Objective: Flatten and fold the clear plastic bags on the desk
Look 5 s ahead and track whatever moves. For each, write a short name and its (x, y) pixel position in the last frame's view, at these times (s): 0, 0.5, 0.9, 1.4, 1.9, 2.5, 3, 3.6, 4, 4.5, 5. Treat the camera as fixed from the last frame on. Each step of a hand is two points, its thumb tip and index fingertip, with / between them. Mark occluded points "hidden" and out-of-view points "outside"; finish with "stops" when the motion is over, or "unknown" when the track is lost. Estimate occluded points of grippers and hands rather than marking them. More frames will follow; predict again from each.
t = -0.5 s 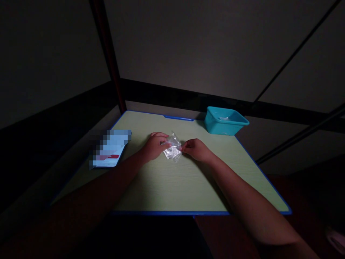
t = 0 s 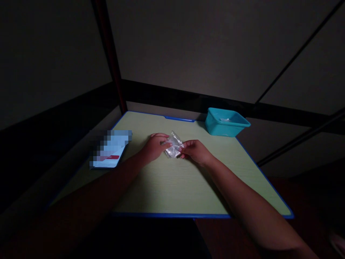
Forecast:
small clear plastic bag: (174, 146) (174, 147) (173, 149) (173, 145) (174, 148) (173, 148) (172, 148) (172, 151) (172, 155) (173, 149) (175, 155)
left hand: (170, 143)/(170, 143) (172, 144)/(172, 145) (175, 145)/(173, 144) (172, 137)/(171, 139) (174, 148)/(177, 139) (173, 145)/(171, 146) (174, 144)/(170, 145) (174, 146)/(171, 147) (176, 149)/(173, 146) (173, 144)/(171, 147) (178, 147)/(177, 151)
right hand: (177, 150)/(180, 152) (176, 151)/(178, 152) (174, 153)/(178, 157) (176, 147)/(179, 148) (178, 148)/(179, 150) (177, 148)/(180, 144) (177, 146)/(180, 149) (178, 146)/(180, 148) (176, 147)/(179, 150) (179, 141)/(182, 147) (177, 143)/(183, 152)

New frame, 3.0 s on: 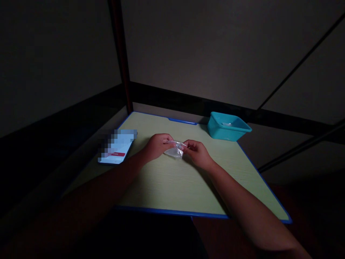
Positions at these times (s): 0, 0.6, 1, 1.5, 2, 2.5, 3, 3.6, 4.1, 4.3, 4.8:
small clear plastic bag: (175, 149) (174, 151) (175, 156) (176, 150) (178, 156) (180, 153) (182, 147) (179, 148) (181, 155) (180, 156) (180, 151)
left hand: (177, 145)/(173, 146) (177, 147)/(174, 148) (179, 150)/(176, 147) (176, 145)/(174, 148) (181, 149)/(179, 152) (165, 139)/(157, 127) (174, 133)/(177, 134) (181, 149)/(181, 147) (184, 157)/(183, 154) (184, 156)/(184, 154) (181, 156)/(183, 151)
right hand: (180, 148)/(183, 151) (181, 147)/(183, 150) (179, 148)/(182, 152) (182, 143)/(185, 148) (180, 144)/(185, 153) (183, 143)/(188, 152) (186, 139)/(189, 147) (183, 140)/(185, 148) (181, 140)/(186, 151) (180, 141)/(184, 151) (186, 137)/(187, 147)

